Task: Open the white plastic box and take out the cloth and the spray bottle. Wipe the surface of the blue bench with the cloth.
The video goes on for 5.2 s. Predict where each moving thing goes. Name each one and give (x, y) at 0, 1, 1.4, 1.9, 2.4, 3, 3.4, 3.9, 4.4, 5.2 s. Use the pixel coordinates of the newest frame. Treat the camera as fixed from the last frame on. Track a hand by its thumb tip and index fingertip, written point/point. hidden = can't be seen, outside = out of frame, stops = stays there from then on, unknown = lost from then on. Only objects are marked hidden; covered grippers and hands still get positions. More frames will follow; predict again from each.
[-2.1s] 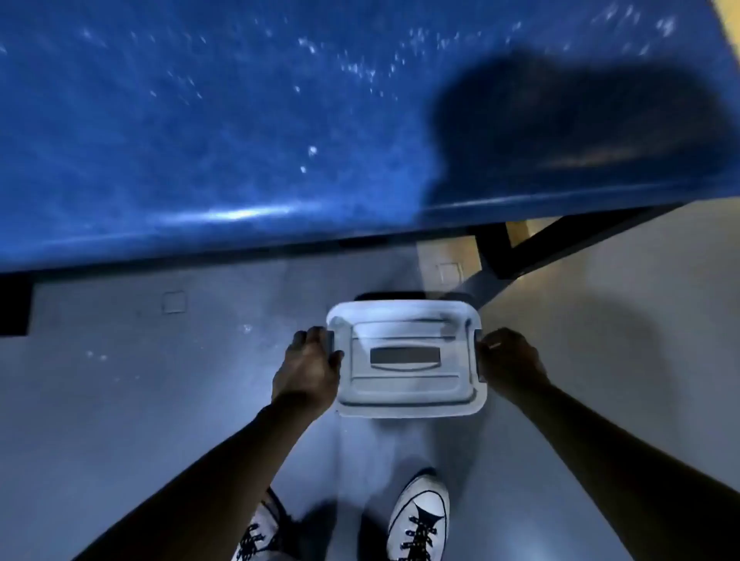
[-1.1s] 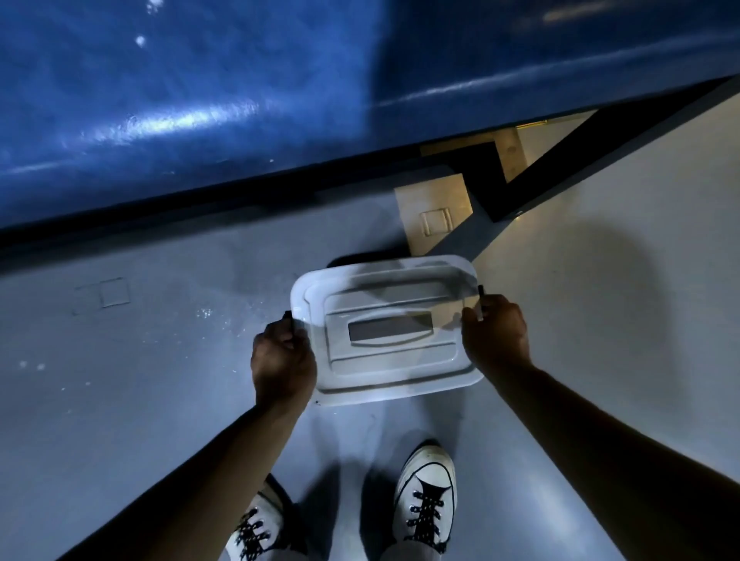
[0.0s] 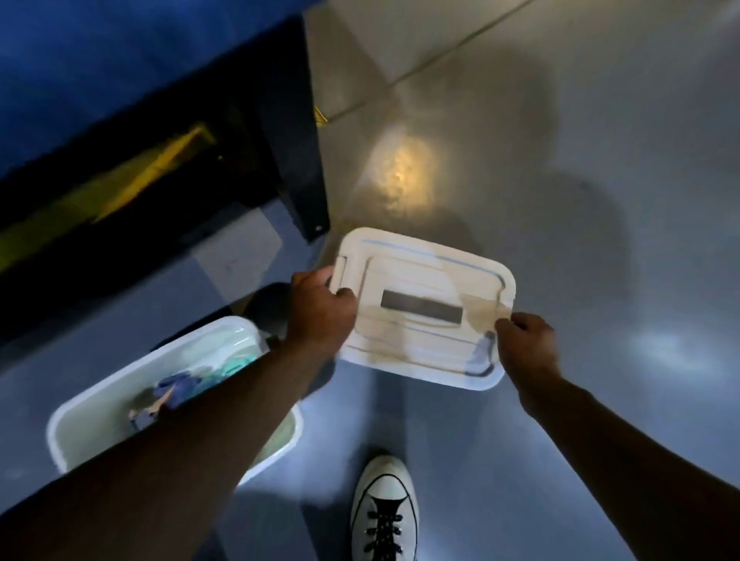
blue-purple cloth: (173, 393) (173, 393) (173, 393) (188, 411) (173, 428) (322, 506) (321, 478) stops
green spray bottle: (225, 372) (225, 372) (225, 372) (239, 390) (234, 404) (394, 436) stops
left hand: (342, 295)/(343, 286) (148, 451)/(166, 438) (114, 476)/(120, 460) (217, 438)/(191, 397) (171, 433)/(167, 411) (316, 526)/(295, 479) (330, 493)/(297, 468) (356, 380)/(353, 386) (370, 316)/(348, 304) (330, 320)/(309, 305)
right hand: (503, 336)/(494, 337) (258, 400)/(246, 384) (230, 416)/(208, 369) (221, 435)/(213, 363) (199, 454)/(207, 378) (368, 482)/(390, 429) (369, 475)/(404, 419) (444, 419)/(461, 396) (473, 353)/(476, 360) (501, 353)/(513, 355)

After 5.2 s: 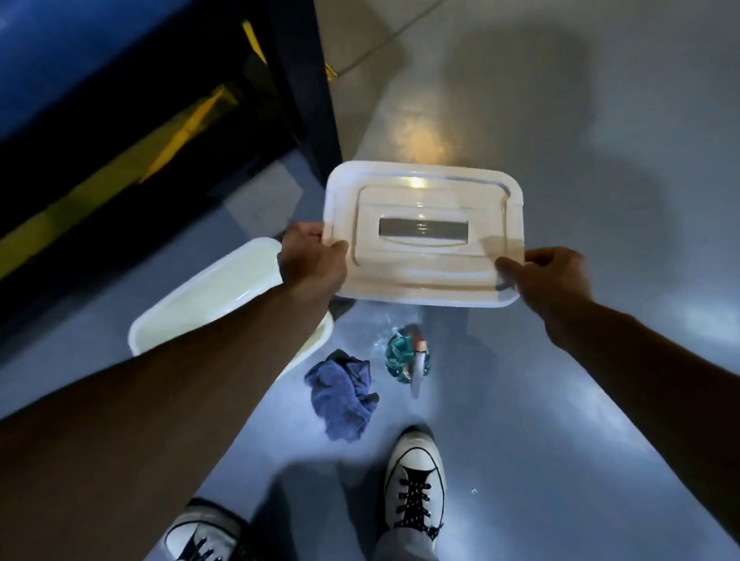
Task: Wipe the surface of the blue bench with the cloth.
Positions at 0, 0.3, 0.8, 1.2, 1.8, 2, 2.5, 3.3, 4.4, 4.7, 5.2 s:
white plastic box lid: (423, 231) (302, 265) (216, 327) (228, 328) (216, 337) (216, 337) (216, 337) hidden hidden hidden hidden
blue-purple cloth: (342, 394) (342, 394) (342, 394) (342, 394) (335, 395) (335, 396) outside hidden outside outside outside
left hand: (341, 238)/(322, 227) (228, 300)/(210, 292) (160, 385)/(145, 385) (183, 384)/(166, 387) (144, 426)/(155, 423) (145, 460)/(152, 458) outside unknown
right hand: (497, 259)/(509, 261) (383, 270)/(406, 262) (294, 303)/(313, 294) (311, 304)/(318, 293) (314, 405)/(345, 376) (330, 407)/(344, 380) outside unknown

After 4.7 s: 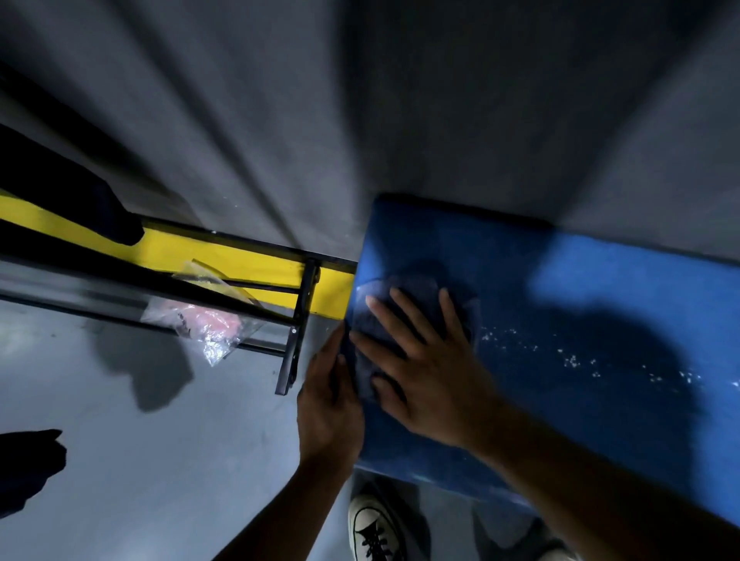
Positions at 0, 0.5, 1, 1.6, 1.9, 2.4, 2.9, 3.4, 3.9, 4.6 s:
blue-purple cloth: (414, 330) (421, 244) (506, 385) (535, 407) (532, 324) (564, 286) (647, 435) (653, 436) (661, 298) outside
left hand: (335, 357)/(340, 322) (335, 361)/(341, 325) (342, 359)/(339, 325) (439, 370)/(435, 326) (439, 365)/(437, 327) (447, 367)/(440, 326) (501, 375)/(481, 325) (549, 388)/(534, 337) (545, 387)/(529, 335) (609, 404)/(582, 349)
right hand: (377, 378)/(362, 333) (384, 269)/(399, 232) (464, 410)/(473, 360) (490, 455)/(471, 392) (496, 362)/(475, 309) (518, 311)/(522, 263) (600, 474)/(573, 403) (644, 489)/(594, 427) (616, 318)/(604, 272) (724, 509)/(695, 434)

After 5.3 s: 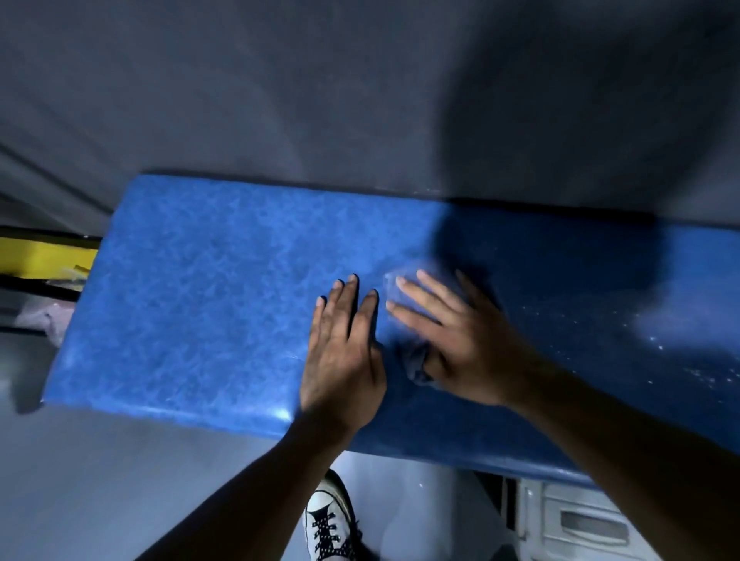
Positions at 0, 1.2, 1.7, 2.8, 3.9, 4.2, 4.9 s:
blue-purple cloth: (437, 322) (579, 416) (554, 290) (673, 427) outside outside outside
left hand: (360, 344)/(366, 294) (485, 363)/(472, 316) (479, 362)/(468, 315) (593, 376)/(586, 325) (614, 380)/(594, 328) (660, 390)/(625, 330) (690, 385)/(659, 328)
right hand: (431, 344)/(399, 303) (566, 478)/(527, 398) (547, 325)/(506, 279) (684, 493)/(628, 422) (725, 403)/(712, 348) outside outside

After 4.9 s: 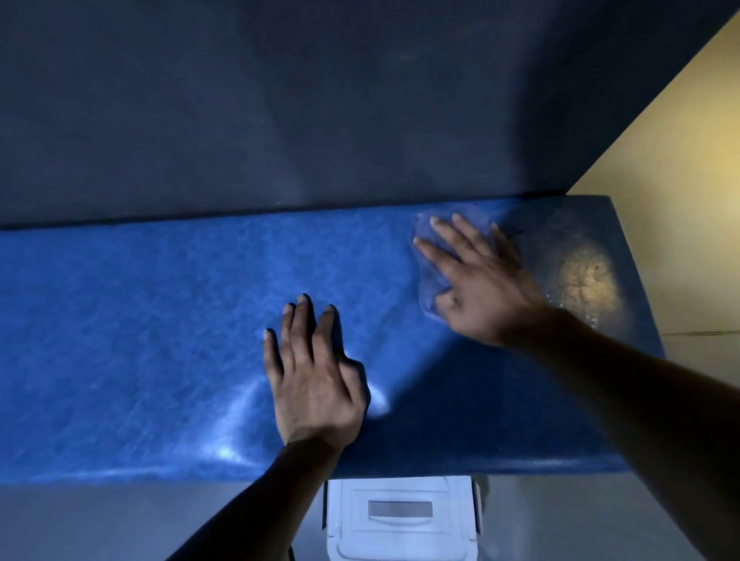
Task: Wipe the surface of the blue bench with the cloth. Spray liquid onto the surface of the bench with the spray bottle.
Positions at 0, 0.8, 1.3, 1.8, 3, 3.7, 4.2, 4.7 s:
blue-purple cloth: (462, 260) (534, 387) (563, 331) (585, 238) outside (397, 489) stops
left hand: (341, 363)/(322, 312) (431, 365)/(410, 314) (473, 359)/(452, 312) (470, 357)/(450, 310) (468, 412)/(463, 370) (373, 505)/(378, 492) outside outside
right hand: (450, 296)/(426, 244) (532, 461)/(494, 391) (576, 389)/(517, 325) (562, 245)/(573, 203) (593, 551)/(606, 550) (442, 538)/(444, 519) outside outside

